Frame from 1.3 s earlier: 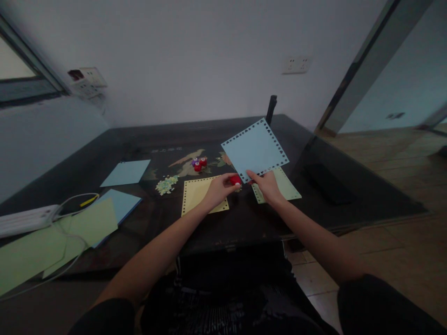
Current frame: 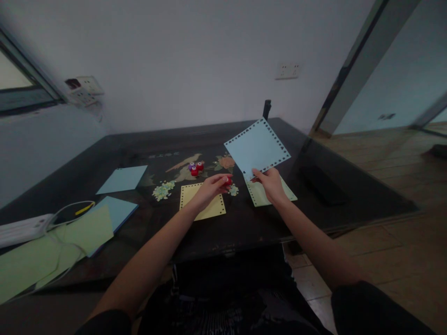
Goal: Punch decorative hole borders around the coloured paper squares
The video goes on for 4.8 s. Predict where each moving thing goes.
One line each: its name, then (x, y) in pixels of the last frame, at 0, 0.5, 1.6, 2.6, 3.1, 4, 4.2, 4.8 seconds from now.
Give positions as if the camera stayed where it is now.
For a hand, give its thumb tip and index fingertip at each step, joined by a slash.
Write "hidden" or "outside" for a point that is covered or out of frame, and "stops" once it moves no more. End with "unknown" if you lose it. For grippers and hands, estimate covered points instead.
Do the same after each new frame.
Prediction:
blue paper square with punched border: (257, 151) (256, 150) (298, 150) (273, 170) (271, 178) (269, 187) stops
red craft punch: (227, 181) (224, 180) (235, 161) (240, 163) stops
left hand: (228, 179)/(232, 176) (222, 172)/(231, 180) (242, 166)/(239, 165) (252, 172)/(250, 172) (253, 182)/(249, 179) (252, 192)/(252, 191) (252, 192)/(253, 191) (250, 184)/(251, 186)
right hand: (252, 169)/(253, 168) (255, 167)/(255, 168) (300, 165)/(301, 162) (285, 173)/(284, 171) (285, 176)/(284, 172) (283, 184)/(281, 176) (283, 184)/(280, 177) (284, 180)/(282, 177)

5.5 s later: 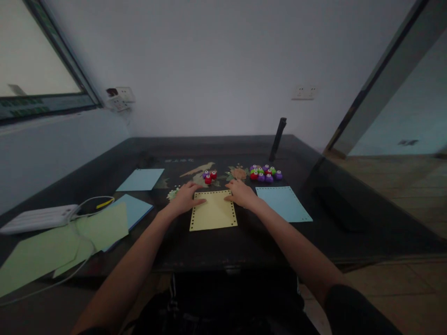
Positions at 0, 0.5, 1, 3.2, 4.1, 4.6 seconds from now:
yellow paper square with punched border: (214, 210) (213, 210) (213, 209) (189, 168) (221, 170) (223, 169)
red craft punch: (213, 175) (213, 175) (213, 175) hidden (250, 184) (250, 182)
left hand: (204, 199)/(203, 189) (206, 204)/(205, 192) (205, 199)/(206, 190) (199, 182)/(199, 178) (227, 189)/(223, 179) (225, 190)/(220, 178)

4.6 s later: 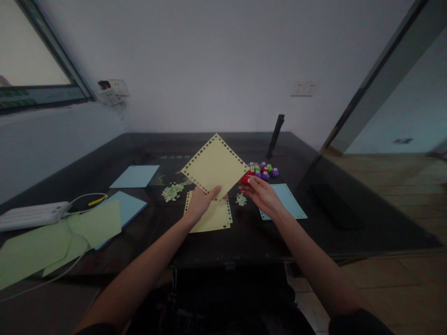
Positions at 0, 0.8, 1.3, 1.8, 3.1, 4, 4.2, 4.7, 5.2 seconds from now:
yellow paper square with punched border: (216, 167) (221, 171) (221, 171) (221, 172) (222, 172) (223, 173) (222, 175) stops
left hand: (221, 187)/(216, 175) (223, 190)/(221, 180) (224, 191)/(222, 181) (224, 192)/(223, 182) (226, 194)/(225, 184) (228, 195)/(227, 185) (228, 196)/(228, 185) stops

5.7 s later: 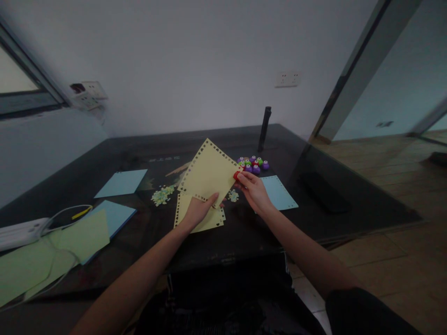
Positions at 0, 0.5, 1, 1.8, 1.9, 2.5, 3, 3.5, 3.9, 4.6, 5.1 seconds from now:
yellow paper square with punched border: (209, 173) (206, 171) (204, 169) (207, 169) (207, 168) (205, 169) (209, 171) (217, 172) (221, 178) (229, 183) (236, 181)
red craft punch: (237, 176) (235, 180) (239, 179) (237, 188) (237, 188) (240, 183) (241, 174) (274, 157) (274, 165) (270, 166) (271, 167)
left hand: (218, 193)/(219, 186) (214, 191)/(214, 183) (212, 189)/(213, 186) (213, 190)/(213, 184) (213, 190)/(212, 184) (211, 190)/(211, 183) (209, 189)/(211, 184) (209, 186)/(210, 186) (209, 188)/(212, 188) (215, 190)/(219, 190) (218, 190)/(219, 192)
right hand: (238, 176)/(238, 175) (237, 176)/(234, 179) (243, 170)/(233, 181) (234, 180)/(236, 190) (233, 180)/(236, 190) (240, 173)/(235, 185) (243, 176)/(240, 170) (270, 156)/(270, 155) (272, 166)/(272, 163) (267, 164)/(267, 161) (252, 174)/(255, 174)

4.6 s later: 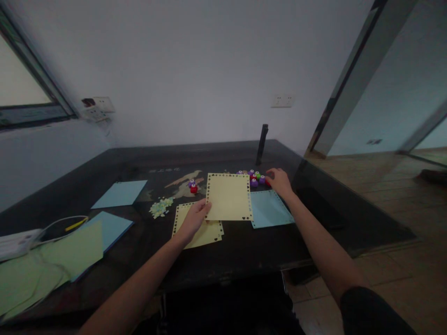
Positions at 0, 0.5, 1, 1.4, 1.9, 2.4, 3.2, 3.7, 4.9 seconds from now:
yellow paper square with punched border: (228, 196) (236, 195) (269, 198) (269, 208) (269, 209) (269, 208) (274, 207) stops
yellow paper square with punched border: (205, 232) (205, 232) (205, 232) (205, 232) (205, 232) (205, 232) (198, 224) (198, 224) (221, 189)
left hand: (214, 203)/(218, 203) (217, 203)/(218, 206) (249, 203)/(251, 196) (250, 211)/(251, 208) (250, 213)/(251, 209) (251, 210)/(252, 204) (188, 218)/(186, 207) (188, 217)/(186, 199) (210, 195)/(210, 198)
right hand: (265, 178)/(265, 176) (251, 188)/(253, 188) (279, 189)/(280, 187) (278, 200)/(279, 197) (279, 201)/(278, 197) (280, 199)/(279, 194) (212, 210)/(211, 200) (210, 211)/(209, 201) (233, 200)/(233, 200)

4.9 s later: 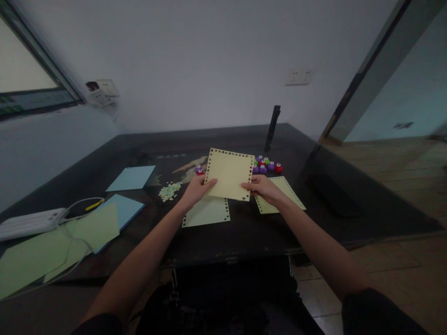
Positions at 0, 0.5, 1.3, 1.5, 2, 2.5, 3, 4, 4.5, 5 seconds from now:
yellow paper square with punched border: (229, 174) (232, 177) (235, 171) (235, 170) (248, 159) (246, 163) (246, 158) (239, 161) stops
purple craft punch: (198, 168) (198, 168) (198, 169) (196, 168) (228, 183) (234, 189) stops
left hand: (217, 180)/(217, 183) (216, 180)/(216, 187) (199, 174)/(201, 166) (198, 171)/(197, 167) (233, 187)/(230, 180) (235, 188)/(238, 182) (239, 193)/(240, 188) stops
right hand: (241, 186)/(241, 186) (240, 190)/(242, 192) (241, 185)/(241, 187) (241, 185)/(241, 186) (247, 176)/(248, 175) (244, 180)/(244, 175) (245, 178)/(245, 176) (240, 183)/(241, 184) stops

